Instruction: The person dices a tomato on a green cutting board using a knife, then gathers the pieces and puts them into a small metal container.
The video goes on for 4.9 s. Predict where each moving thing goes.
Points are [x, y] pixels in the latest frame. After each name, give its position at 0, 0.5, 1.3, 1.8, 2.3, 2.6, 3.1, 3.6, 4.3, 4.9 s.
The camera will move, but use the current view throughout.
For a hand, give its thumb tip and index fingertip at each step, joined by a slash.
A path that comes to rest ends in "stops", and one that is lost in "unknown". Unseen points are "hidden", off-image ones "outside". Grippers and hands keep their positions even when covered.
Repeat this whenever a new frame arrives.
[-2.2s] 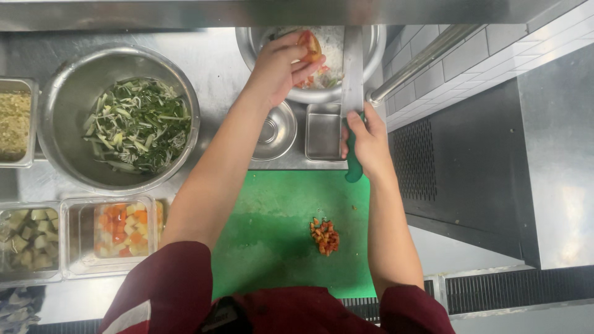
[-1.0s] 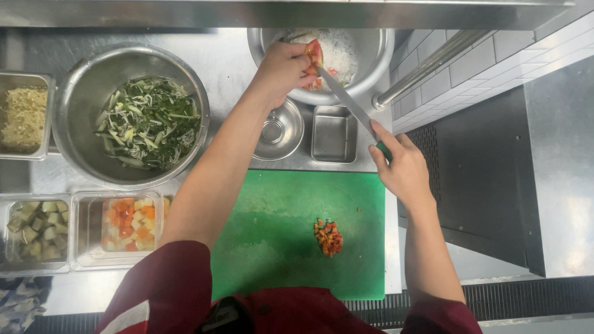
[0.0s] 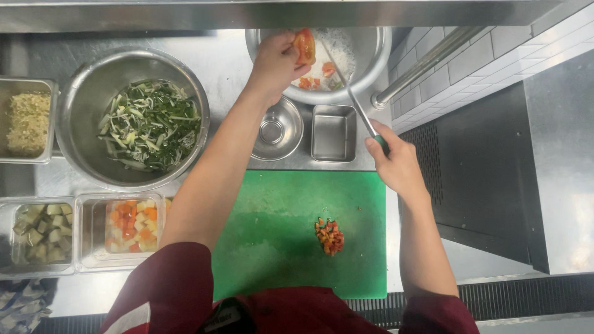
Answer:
green-handled chef's knife: [356, 104] [350, 116] [350, 117] [371, 112] [356, 77] [351, 104] [440, 230] [310, 271] [278, 289] [278, 287]
tomato wedge: [304, 46] [305, 32] [313, 29] [293, 30] [308, 54] [308, 75] [296, 90] [270, 271] [266, 283] [268, 284]
left hand: [297, 47]/[305, 45] [306, 35]/[305, 26] [315, 32]/[315, 22] [298, 28]/[300, 22] [307, 60]/[308, 55] [304, 74]/[305, 69] [293, 93]/[290, 82] [267, 264]/[263, 255] [264, 287]/[262, 277] [265, 286]/[265, 275]
right hand: [366, 141]/[368, 121] [362, 140]/[352, 133] [363, 139]/[352, 134] [374, 136]/[368, 124] [365, 113]/[361, 81] [374, 146]/[365, 115] [439, 269]/[444, 245] [318, 303]/[321, 291] [287, 327]/[295, 316] [284, 326]/[293, 317]

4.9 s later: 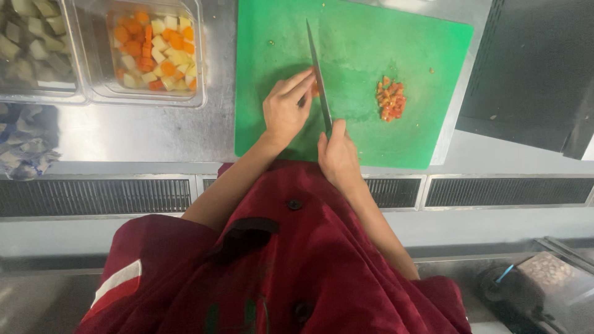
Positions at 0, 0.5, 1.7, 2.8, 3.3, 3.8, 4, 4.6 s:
green-handled chef's knife: [321, 93] [323, 91] [330, 103] [321, 87] [331, 89] [321, 95] [321, 95] [324, 102]
tomato wedge: [314, 85] [318, 85] [323, 79] [324, 79] [320, 77] [325, 75] stops

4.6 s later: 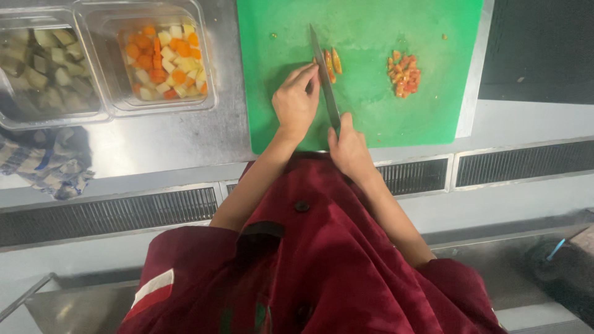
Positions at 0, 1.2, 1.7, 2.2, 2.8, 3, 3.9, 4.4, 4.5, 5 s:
green-handled chef's knife: [329, 93] [364, 105] [369, 97] [357, 95] [351, 98] [343, 102] [348, 101] [332, 104] [328, 95] [345, 94]
tomato wedge: [329, 65] [331, 65] [334, 82] [328, 87] [332, 91] [330, 89] [325, 90] stops
left hand: [315, 73]/[315, 64] [344, 78]/[328, 50] [335, 96]/[343, 64] [319, 106]/[319, 69] [327, 105]/[328, 85] [327, 100]/[330, 87] [324, 94]/[325, 86] [321, 92]/[321, 86] stops
right hand: [330, 128]/[340, 120] [363, 138]/[375, 133] [371, 130]/[384, 119] [359, 127]/[371, 117] [354, 132]/[366, 123] [349, 138]/[360, 131] [349, 133]/[360, 124] [336, 140]/[347, 133] [331, 130]/[342, 123] [344, 128]/[356, 119]

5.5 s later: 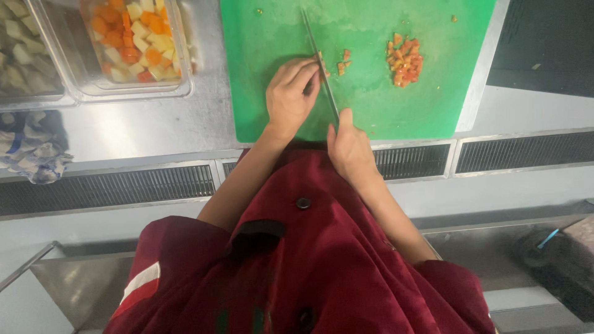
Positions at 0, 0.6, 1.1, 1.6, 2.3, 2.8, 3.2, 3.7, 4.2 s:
green-handled chef's knife: [328, 85] [339, 79] [338, 91] [341, 100] [355, 86] [357, 87] [347, 89] [351, 86] [344, 88]
tomato wedge: [323, 67] [320, 70] [325, 66] [336, 65] [357, 59] stops
left hand: [316, 71]/[316, 65] [314, 76]/[314, 69] [325, 83]/[328, 77] [325, 81]/[327, 77] [324, 83]/[326, 80] [312, 78]/[314, 71] [313, 65]/[316, 56] [322, 45]/[322, 41] [318, 35]/[320, 30]
right hand: [330, 126]/[342, 119] [338, 116]/[350, 109] [338, 132]/[350, 125] [343, 138]/[356, 132] [352, 123]/[366, 114] [353, 124]/[367, 118] [347, 125]/[361, 117] [349, 122]/[365, 114] [347, 126]/[361, 118]

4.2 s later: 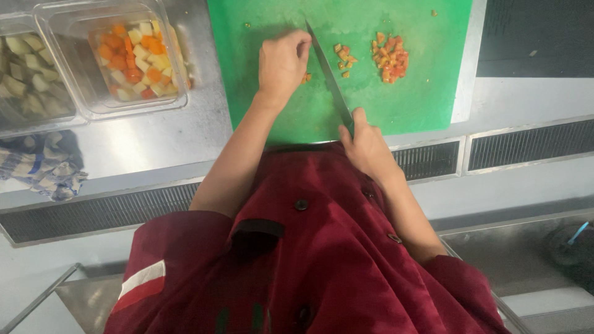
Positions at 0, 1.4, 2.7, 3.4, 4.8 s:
green-handled chef's knife: [335, 91] [324, 93] [302, 105] [304, 105] [346, 88]
left hand: [306, 43]/[307, 39] [292, 90]/[294, 82] [288, 85]/[289, 78] [288, 85]/[285, 78] [296, 82]/[294, 78]
right hand: [342, 128]/[355, 119] [330, 121]/[343, 111] [318, 137]/[329, 128] [321, 137]/[332, 129] [344, 124]/[358, 116]

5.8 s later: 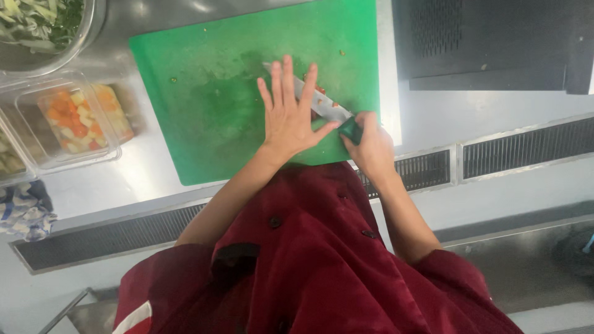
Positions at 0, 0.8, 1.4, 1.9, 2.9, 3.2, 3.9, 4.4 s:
green-handled chef's knife: [327, 109] [360, 77] [306, 90] [288, 85] [316, 66] stops
small rectangular metal container: hidden hidden outside outside outside outside outside [236, 196]
blue and white checked cloth: [26, 211] [26, 211] [26, 211] [26, 211] outside outside outside hidden
left hand: [335, 120]/[300, 65] [251, 125]/[245, 125] [228, 166]/[228, 159] [43, 221]/[57, 218] outside outside [252, 203]/[245, 185] [245, 219]/[220, 210]
right hand: [342, 137]/[359, 117] [369, 111]/[375, 93] [322, 126]/[319, 107] [304, 128]/[291, 115] [215, 179]/[214, 170] [264, 84]/[265, 77] outside [263, 189]/[261, 178]

